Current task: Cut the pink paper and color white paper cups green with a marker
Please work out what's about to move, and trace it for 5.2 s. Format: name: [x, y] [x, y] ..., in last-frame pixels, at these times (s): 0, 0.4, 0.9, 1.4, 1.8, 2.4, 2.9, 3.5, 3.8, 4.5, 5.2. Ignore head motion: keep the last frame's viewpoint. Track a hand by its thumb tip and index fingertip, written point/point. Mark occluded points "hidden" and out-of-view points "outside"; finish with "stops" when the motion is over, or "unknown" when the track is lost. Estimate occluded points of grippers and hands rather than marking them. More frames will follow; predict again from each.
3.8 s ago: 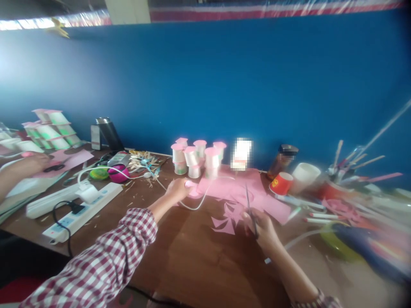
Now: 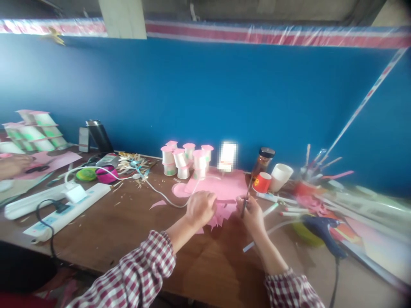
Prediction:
black-handled scissors: [247, 199] [248, 201] [247, 203] [250, 202] [240, 206] [242, 205] [238, 205] [237, 207] [236, 208] [223, 213] [222, 212]
pink paper sheet with jagged edge: [225, 193] [223, 202] [224, 199] [227, 192] [224, 190] [223, 189] [223, 190] [222, 189] [221, 189] [210, 187] [210, 188]
left hand: [211, 201]/[214, 201] [211, 200]/[216, 202] [215, 199]/[213, 183] [219, 197]/[222, 205] [221, 199]/[220, 206] [223, 204]/[222, 207] [225, 207]/[221, 213] [224, 203]/[223, 202] [221, 198]/[221, 200] [212, 191]/[211, 193] [213, 195]/[213, 199]
right hand: [238, 198]/[238, 200] [240, 195]/[240, 203] [235, 200]/[241, 195] [241, 196]/[247, 194] [230, 204]/[236, 196] [232, 202]/[239, 195] [229, 203]/[234, 199] [228, 205]/[232, 203] [226, 206]/[231, 201] [214, 216]/[218, 218] [213, 214]/[217, 220]

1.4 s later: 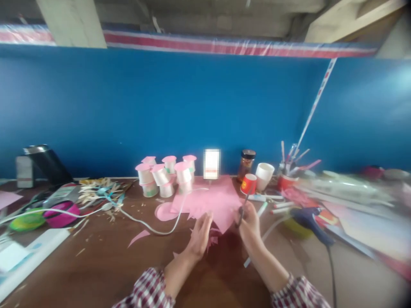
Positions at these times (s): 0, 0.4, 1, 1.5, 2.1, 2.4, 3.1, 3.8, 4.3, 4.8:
black-handled scissors: [243, 210] [233, 217] [235, 215] [231, 217] [230, 219] [230, 220] [217, 230] stops
pink paper sheet with jagged edge: [217, 207] [213, 208] [210, 207] [210, 208] [209, 207] [210, 206] [202, 206] stops
left hand: [210, 213]/[215, 221] [212, 214]/[213, 222] [216, 219]/[215, 222] [218, 222]/[215, 230] [216, 218]/[216, 217] [212, 213]/[212, 215] [202, 207]/[200, 209] [204, 211]/[204, 215] [203, 212]/[203, 215] [204, 208]/[205, 215]
right hand: [232, 207]/[238, 202] [222, 218]/[228, 207] [224, 215]/[231, 205] [221, 217]/[226, 210] [221, 219]/[225, 215] [219, 221]/[224, 213] [208, 236]/[212, 236] [206, 235]/[212, 239] stops

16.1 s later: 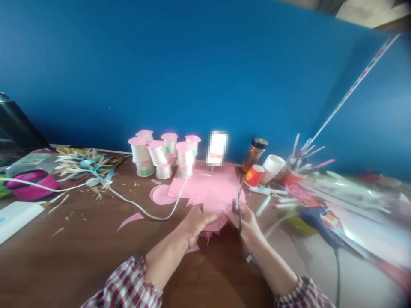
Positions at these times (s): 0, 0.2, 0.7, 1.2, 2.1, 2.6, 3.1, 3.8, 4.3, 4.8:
black-handled scissors: [238, 208] [238, 209] [243, 207] [240, 209] [231, 212] [231, 213] [212, 222] [218, 231] stops
pink paper sheet with jagged edge: [215, 201] [216, 202] [215, 199] [215, 199] [211, 197] [207, 191] [211, 193] stops
left hand: [225, 214]/[223, 210] [218, 202]/[219, 205] [226, 208]/[225, 211] [226, 210]/[224, 207] [213, 200]/[212, 202] [205, 197]/[206, 197] [214, 197]/[218, 208] [214, 199]/[215, 211] [214, 200]/[213, 211] [215, 200]/[213, 215]
right hand: [225, 210]/[228, 203] [225, 211]/[227, 205] [232, 204]/[234, 200] [227, 207]/[232, 198] [219, 214]/[224, 205] [218, 221]/[228, 209] [212, 235]/[220, 230] [213, 255]/[217, 228] [217, 251]/[219, 230] [221, 252]/[221, 232]

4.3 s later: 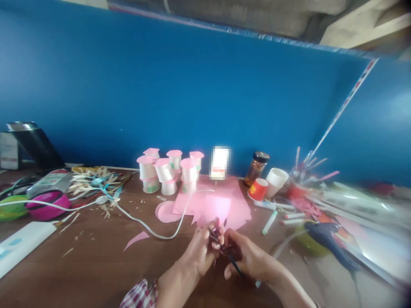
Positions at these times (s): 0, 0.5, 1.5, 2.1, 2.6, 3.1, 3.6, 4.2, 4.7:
black-handled scissors: [225, 250] [226, 252] [233, 231] [230, 233] stops
left hand: [219, 218]/[218, 230] [220, 218]/[219, 234] [214, 214]/[214, 216] [218, 217]/[217, 221] stops
right hand: [223, 275]/[225, 251] [229, 276]/[227, 253] [226, 236]/[224, 230] [221, 238]/[221, 234] stops

